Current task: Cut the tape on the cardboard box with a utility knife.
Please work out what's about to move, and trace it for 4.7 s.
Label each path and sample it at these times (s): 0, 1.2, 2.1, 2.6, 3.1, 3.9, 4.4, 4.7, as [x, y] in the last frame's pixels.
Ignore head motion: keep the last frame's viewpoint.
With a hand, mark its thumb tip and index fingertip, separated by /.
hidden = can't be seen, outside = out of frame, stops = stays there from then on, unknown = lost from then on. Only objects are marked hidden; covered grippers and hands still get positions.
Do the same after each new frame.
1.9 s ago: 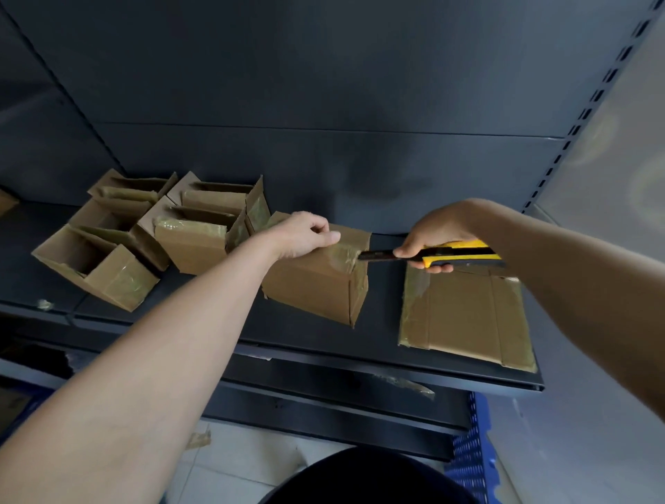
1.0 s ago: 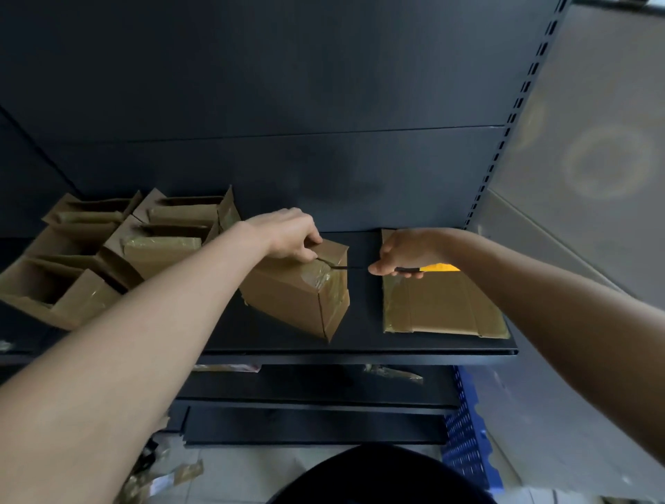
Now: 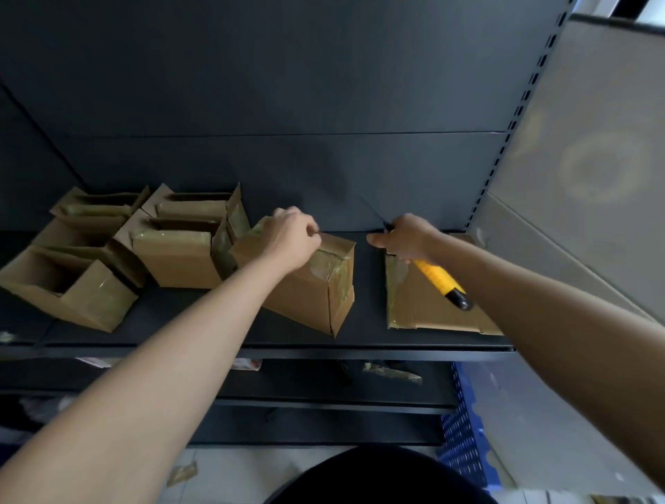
yellow and black utility knife: [429, 269] [411, 237] [390, 224] [391, 233] [414, 238] [392, 259] [356, 288] [349, 283]
taped brown cardboard box: [306, 283] [299, 263] [296, 264] [297, 261] [291, 264] [283, 276] [269, 269] [274, 242]
left hand: [315, 232]/[312, 224] [318, 251]/[305, 228] [310, 251]/[308, 239] [316, 226]/[306, 234] [298, 230]/[305, 214] [281, 227]/[281, 227] [230, 227]/[225, 238] [224, 218]/[223, 222]
right hand: [367, 235]/[387, 244] [354, 218]/[375, 236] [349, 229]/[379, 232] [338, 242]/[369, 248] [354, 235]/[357, 240] [351, 240]/[359, 256] [342, 272]/[341, 276] [332, 215]/[322, 244]

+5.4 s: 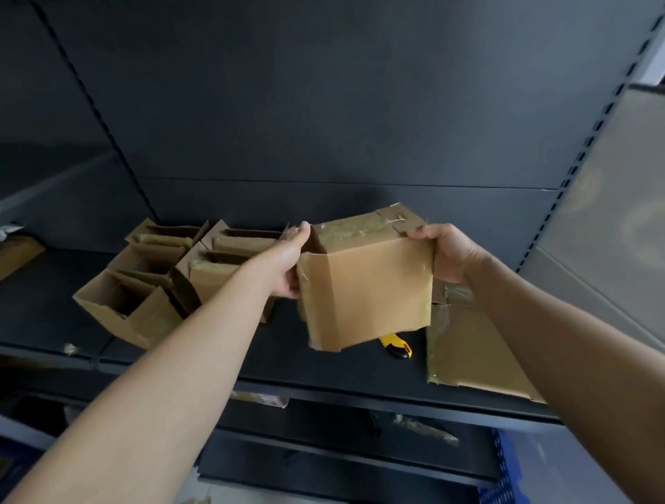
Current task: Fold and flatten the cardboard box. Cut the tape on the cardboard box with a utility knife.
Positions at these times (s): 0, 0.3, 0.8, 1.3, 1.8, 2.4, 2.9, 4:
yellow and black utility knife: [391, 342] [391, 342] [391, 342] [391, 342] [391, 342] [391, 342] [391, 342] [342, 293]
taped brown cardboard box: [366, 281] [374, 273] [407, 254] [420, 276] [463, 299] [481, 319] stops
taped brown cardboard box: [213, 275] [213, 275] [213, 275] [213, 275] [213, 275] [213, 275] [229, 278] [298, 268]
left hand: [315, 224]/[318, 256] [350, 230]/[333, 235] [380, 246]/[382, 233] [373, 225]/[364, 229] [423, 254]/[421, 264] [408, 282]/[403, 273] [283, 267]/[275, 249] [262, 254]/[270, 255]
right hand: [407, 235]/[391, 235] [423, 247]/[411, 245] [458, 239]/[451, 243] [492, 294]/[468, 273] [532, 333]/[511, 308] [538, 323]/[554, 315] [375, 312]/[386, 299] [346, 254]/[346, 274]

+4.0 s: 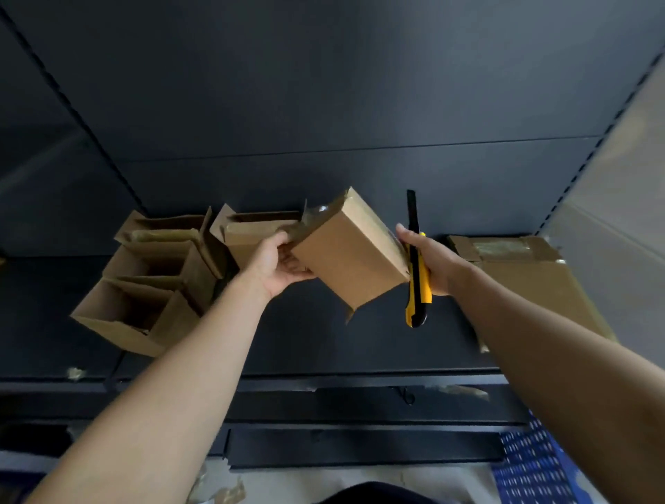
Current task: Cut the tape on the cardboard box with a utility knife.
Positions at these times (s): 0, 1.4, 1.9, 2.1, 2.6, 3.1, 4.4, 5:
yellow and black utility knife: [418, 275] [349, 270] [420, 276] [473, 279] [412, 301] [382, 258] [437, 255] [409, 292]
taped brown cardboard box: [348, 251] [353, 300] [354, 300] [354, 298] [335, 317] [337, 304] [335, 307] [326, 305]
left hand: [295, 239]/[303, 239] [338, 286]/[317, 260] [334, 283]/[318, 253] [332, 281]/[319, 253] [358, 276]/[302, 254] [353, 301]/[323, 259] [313, 316]/[318, 283] [334, 303]/[315, 269]
right hand: [391, 229]/[390, 251] [367, 258]/[371, 267] [401, 270]/[417, 275] [441, 281]/[461, 279] [366, 265]/[377, 288] [387, 254]/[389, 264] [420, 256]/[428, 263] [353, 285]/[358, 274]

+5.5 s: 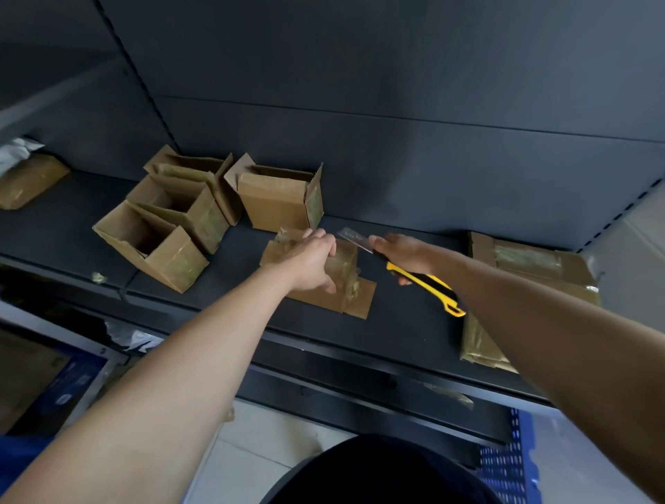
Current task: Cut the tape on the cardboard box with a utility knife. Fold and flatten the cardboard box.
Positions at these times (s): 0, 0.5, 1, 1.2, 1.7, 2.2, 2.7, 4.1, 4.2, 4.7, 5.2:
yellow and black utility knife: [410, 274] [360, 265] [426, 277] [435, 287] [417, 297] [424, 297] [412, 313] [405, 300] stops
taped brown cardboard box: [317, 279] [320, 279] [315, 268] [319, 270] [314, 271] [311, 271] [302, 269] [324, 238] [310, 233] [321, 219] [344, 206]
left hand: [338, 288]/[333, 257] [331, 297]/[330, 267] [330, 239]/[328, 255] [324, 245]/[331, 235] [319, 251]/[330, 240] [313, 244]/[329, 245] [308, 248]/[276, 214] [299, 184]/[295, 186] [290, 176]/[287, 190] [270, 179]/[257, 180] [300, 186]/[330, 207]
right hand: [367, 236]/[380, 254] [361, 258]/[373, 268] [384, 265]/[388, 279] [378, 274]/[384, 281] [362, 277]/[383, 296] [378, 258]/[394, 267] [387, 272]/[397, 278] [340, 204]/[329, 188] [321, 204]/[318, 185] [349, 174]/[358, 202] [396, 177]/[405, 199]

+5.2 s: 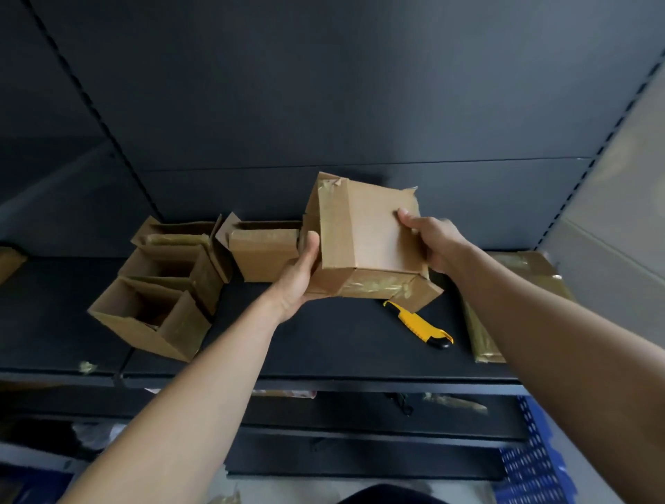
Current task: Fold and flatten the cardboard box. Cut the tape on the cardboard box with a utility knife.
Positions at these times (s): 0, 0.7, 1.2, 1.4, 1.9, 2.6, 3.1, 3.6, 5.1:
yellow and black utility knife: [416, 323] [416, 323] [416, 323] [416, 323] [406, 321] [377, 279] [377, 288] [355, 280] [397, 282]
taped brown cardboard box: [366, 241] [451, 260] [488, 293] [478, 276] stops
taped brown cardboard box: [264, 249] [264, 249] [264, 249] [264, 249] [267, 226] [292, 227] [273, 281] [270, 303] [286, 311]
left hand: [318, 231]/[338, 246] [409, 263]/[392, 251] [392, 268]/[394, 264] [350, 245]/[347, 232] [307, 251]/[287, 221] [271, 241]/[278, 239] [308, 276]/[289, 252] [305, 314]/[295, 271] [305, 313]/[295, 267]
right hand: [391, 211]/[399, 229] [474, 270]/[482, 274] [523, 268]/[531, 257] [440, 248]/[438, 237] [394, 311]/[400, 291] [358, 223]/[351, 247] [329, 250]/[357, 257] [323, 280]/[341, 290] [369, 288]/[394, 298]

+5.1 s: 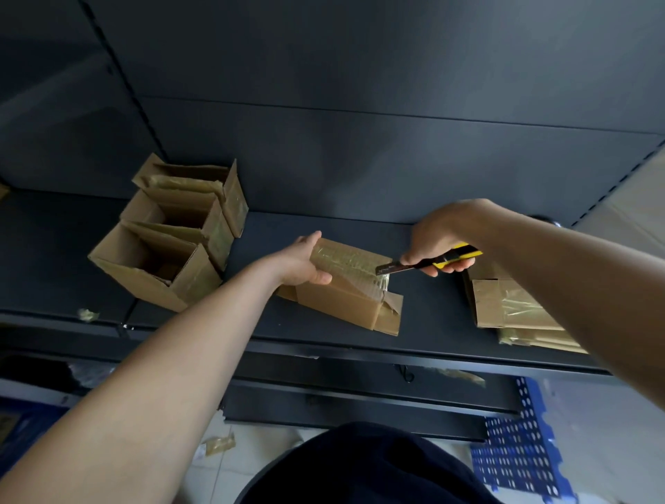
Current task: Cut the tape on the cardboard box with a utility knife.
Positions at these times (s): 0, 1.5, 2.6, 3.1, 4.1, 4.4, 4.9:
yellow and black utility knife: [447, 257] [455, 199] [414, 258] [405, 260] [427, 246] [423, 246] [424, 254]
taped brown cardboard box: [343, 284] [350, 265] [354, 254] stops
left hand: [329, 278]/[318, 228] [347, 277]/[334, 226] [325, 255]/[342, 236] [352, 271]/[347, 248] [348, 256]/[354, 248] stops
right hand: [406, 260]/[436, 273] [370, 233]/[384, 239] [366, 236]/[376, 240] [363, 236]/[372, 238] [382, 238]/[408, 252] [374, 243]/[403, 251] [372, 252]/[400, 262]

